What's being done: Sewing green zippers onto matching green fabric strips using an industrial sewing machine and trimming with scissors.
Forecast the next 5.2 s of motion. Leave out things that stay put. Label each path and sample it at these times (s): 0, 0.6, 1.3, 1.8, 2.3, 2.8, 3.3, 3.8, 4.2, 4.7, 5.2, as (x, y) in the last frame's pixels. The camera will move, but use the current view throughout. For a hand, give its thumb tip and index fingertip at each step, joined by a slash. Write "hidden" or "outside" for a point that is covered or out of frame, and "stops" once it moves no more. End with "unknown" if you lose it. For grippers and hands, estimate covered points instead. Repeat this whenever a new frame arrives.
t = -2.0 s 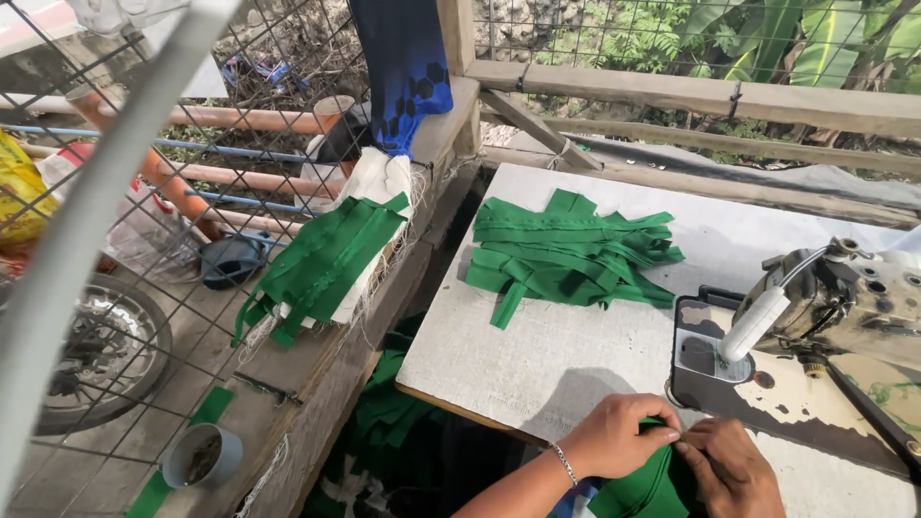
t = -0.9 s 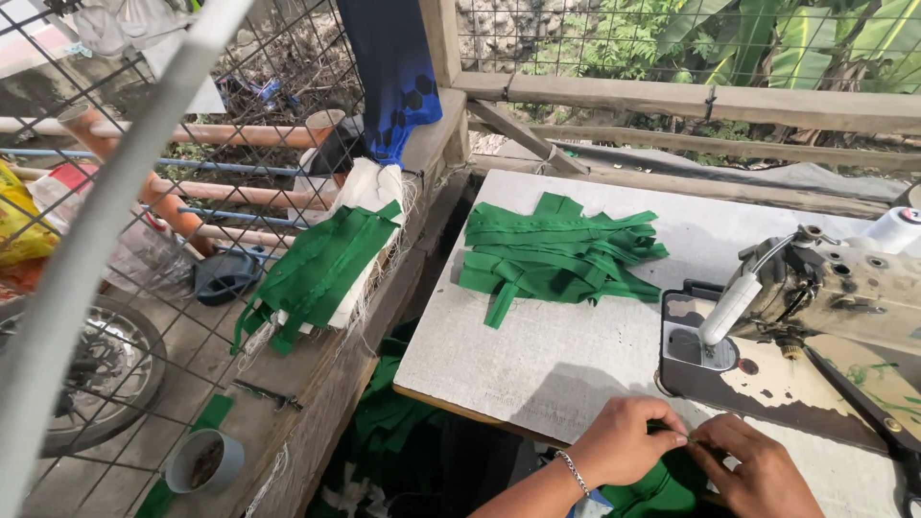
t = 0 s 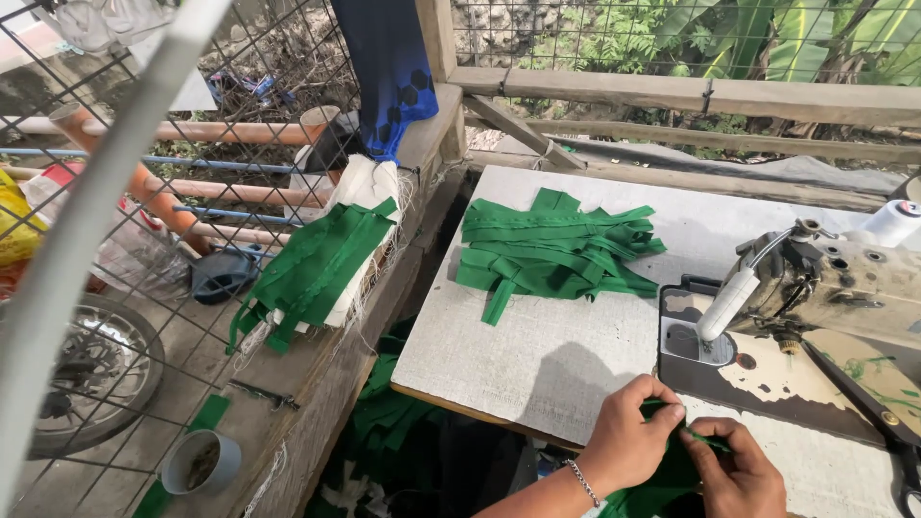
green fabric strip with zipper: (662, 482) (679, 481) (679, 472) (680, 472) (687, 476) (687, 491) (681, 489) (630, 476) (559, 347) (594, 355) (598, 355)
left hand: (679, 408)/(675, 410) (691, 453)/(700, 429) (697, 426)/(694, 418) (698, 417)/(696, 419) (707, 433)/(696, 419) (709, 455)/(714, 437) (696, 452)/(699, 446) (660, 435)/(634, 434) (638, 403)/(631, 388) (685, 389)/(669, 385) (693, 389)/(680, 374)
right hand: (688, 436)/(693, 434) (708, 449)/(698, 441) (707, 449)/(714, 431) (706, 443)/(706, 428) (716, 445)/(716, 446) (725, 456)/(725, 454) (710, 462)/(712, 454) (675, 453)/(672, 455) (653, 428)/(653, 420) (690, 427)/(700, 404) (697, 422)/(707, 405)

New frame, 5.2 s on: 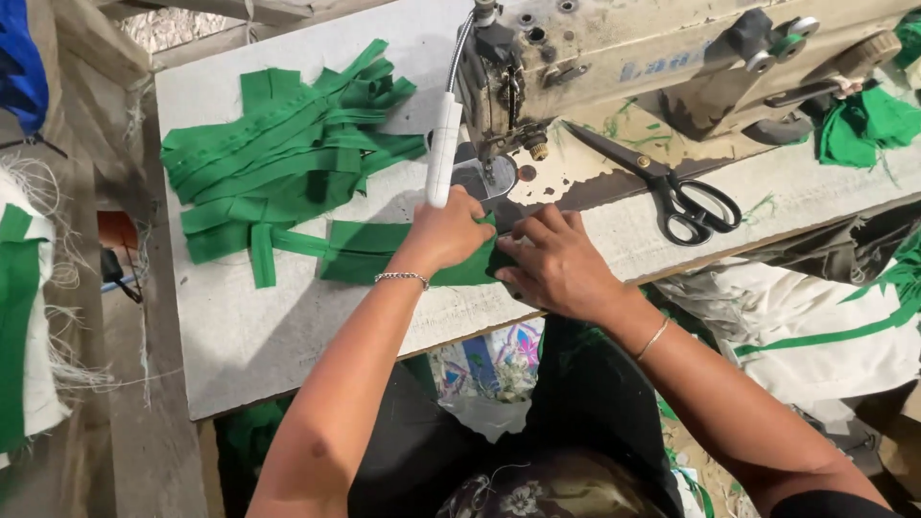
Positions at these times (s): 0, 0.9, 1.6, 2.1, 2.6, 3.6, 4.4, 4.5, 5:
green fabric strip with zipper: (391, 253) (395, 261) (395, 261) (389, 260) (389, 255) (387, 249) (388, 225) (387, 225) (389, 217)
left hand: (494, 230)/(481, 219) (490, 234)/(492, 207) (491, 221)/(483, 220) (486, 204)/(467, 187) (488, 260)/(488, 236) (487, 265)/(492, 235) (483, 232)/(486, 200) stops
right hand: (501, 269)/(502, 247) (500, 289)/(498, 247) (501, 280)/(498, 245) (496, 286)/(495, 247) (519, 241)/(513, 226) (498, 271)/(499, 229) (500, 229)/(494, 190) stops

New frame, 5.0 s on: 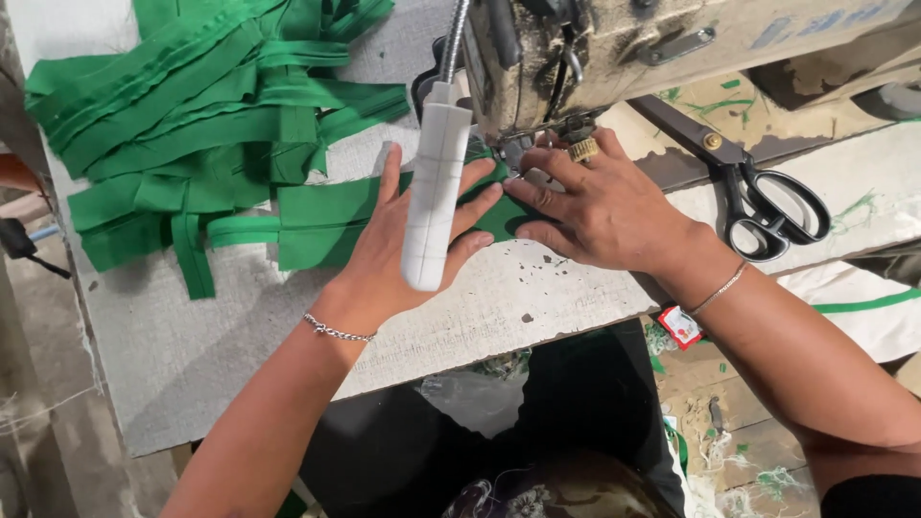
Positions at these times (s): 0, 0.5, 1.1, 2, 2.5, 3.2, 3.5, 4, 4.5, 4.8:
green fabric strip with zipper: (357, 219) (357, 220) (355, 205) (385, 195) (394, 195) (397, 186) (399, 184) (393, 199) (369, 214) (371, 216)
left hand: (487, 239)/(499, 188) (490, 243)/(502, 190) (490, 221)/(491, 166) (521, 220)/(497, 176) (529, 218)/(519, 167) (524, 185)/(512, 163) (521, 175)/(517, 143) (508, 169)/(522, 154) (508, 178)/(516, 169) (508, 175)/(518, 166)
right hand: (517, 233)/(508, 184) (519, 234)/(512, 187) (522, 213)/(513, 158) (544, 201)/(535, 175) (545, 193)/(530, 168) (545, 146)/(537, 135) (544, 147)/(542, 142) (536, 168)/(536, 183) (525, 185)/(529, 179) (524, 181)/(522, 175)

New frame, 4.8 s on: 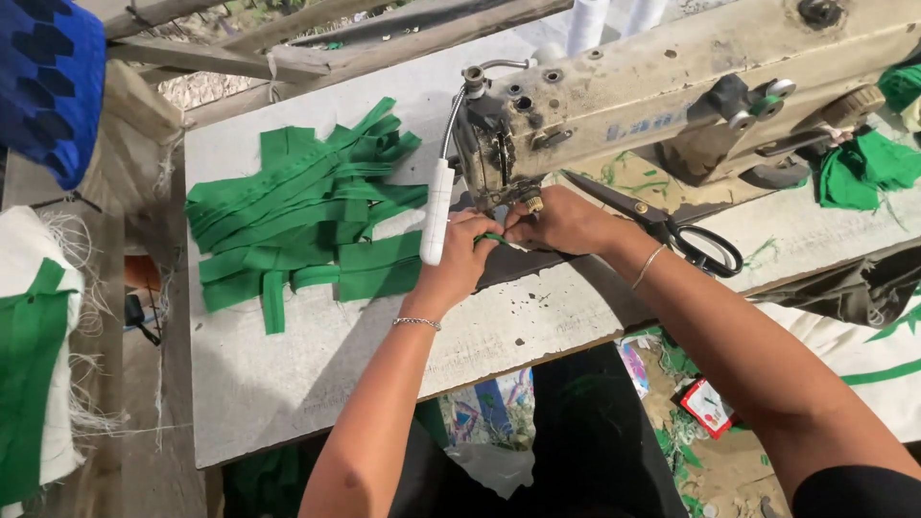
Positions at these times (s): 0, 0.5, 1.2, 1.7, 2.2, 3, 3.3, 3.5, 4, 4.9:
left hand: (495, 235)/(502, 229) (494, 232)/(499, 227) (505, 244)/(499, 235) (510, 243)/(499, 233) (510, 248)/(499, 230) (501, 238)/(501, 234) (497, 241)/(502, 236) (492, 240)/(500, 230) (493, 239)/(495, 226) (500, 252)/(504, 254)
right hand: (505, 237)/(505, 234) (508, 248)/(519, 239) (513, 236)/(525, 239) (517, 229)/(515, 232) (513, 225)/(509, 233) (512, 238)/(526, 246) (509, 242)/(509, 240) (511, 239)/(511, 238) (504, 235)/(510, 233) (515, 257)/(516, 250)

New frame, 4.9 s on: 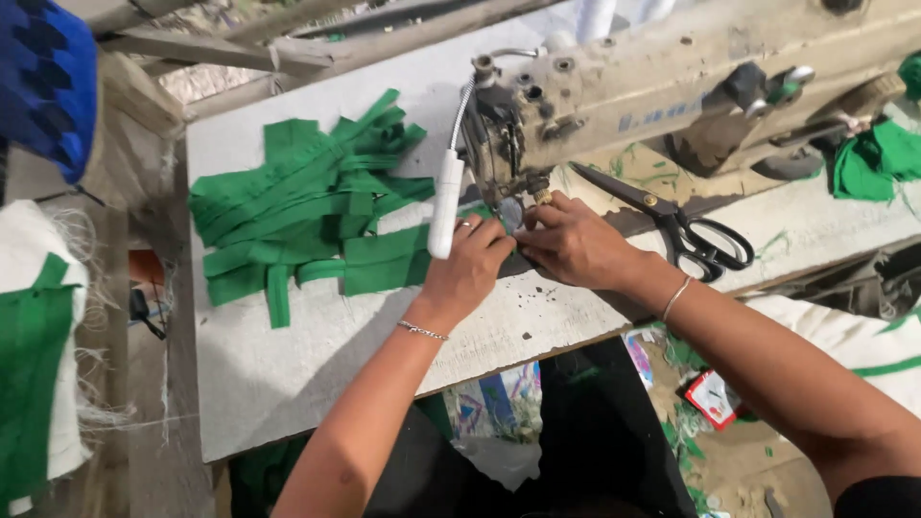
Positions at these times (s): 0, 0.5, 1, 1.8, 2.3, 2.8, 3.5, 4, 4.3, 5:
left hand: (507, 245)/(510, 247) (501, 253)/(511, 248) (501, 246)/(508, 242) (508, 234)/(512, 234) (509, 212)/(506, 233) (506, 286)/(504, 254) (498, 260)/(500, 239) (500, 237)/(499, 225) (504, 225)/(501, 230) (502, 231)/(502, 232)
right hand: (523, 251)/(523, 243) (532, 248)/(520, 240) (527, 243)/(524, 244) (518, 242)/(519, 232) (518, 251)/(522, 248) (517, 258)/(510, 249) (516, 251)/(511, 238) (510, 232)/(513, 229) (517, 243)/(517, 231) (510, 237)/(508, 235)

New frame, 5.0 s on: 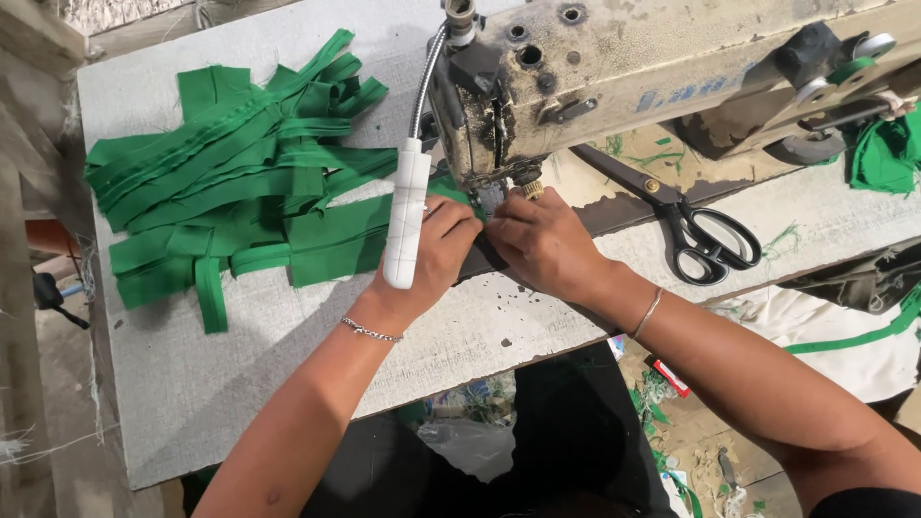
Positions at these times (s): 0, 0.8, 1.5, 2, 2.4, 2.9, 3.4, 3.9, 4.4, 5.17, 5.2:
left hand: (481, 226)/(480, 228) (482, 262)/(478, 231) (471, 265)/(474, 231) (467, 265)/(470, 229) (473, 249)/(473, 225) (478, 219)/(473, 211) (476, 221)/(478, 223) (474, 229)/(471, 234) (468, 243)/(458, 243) (473, 239)/(468, 229) (474, 239)/(468, 227)

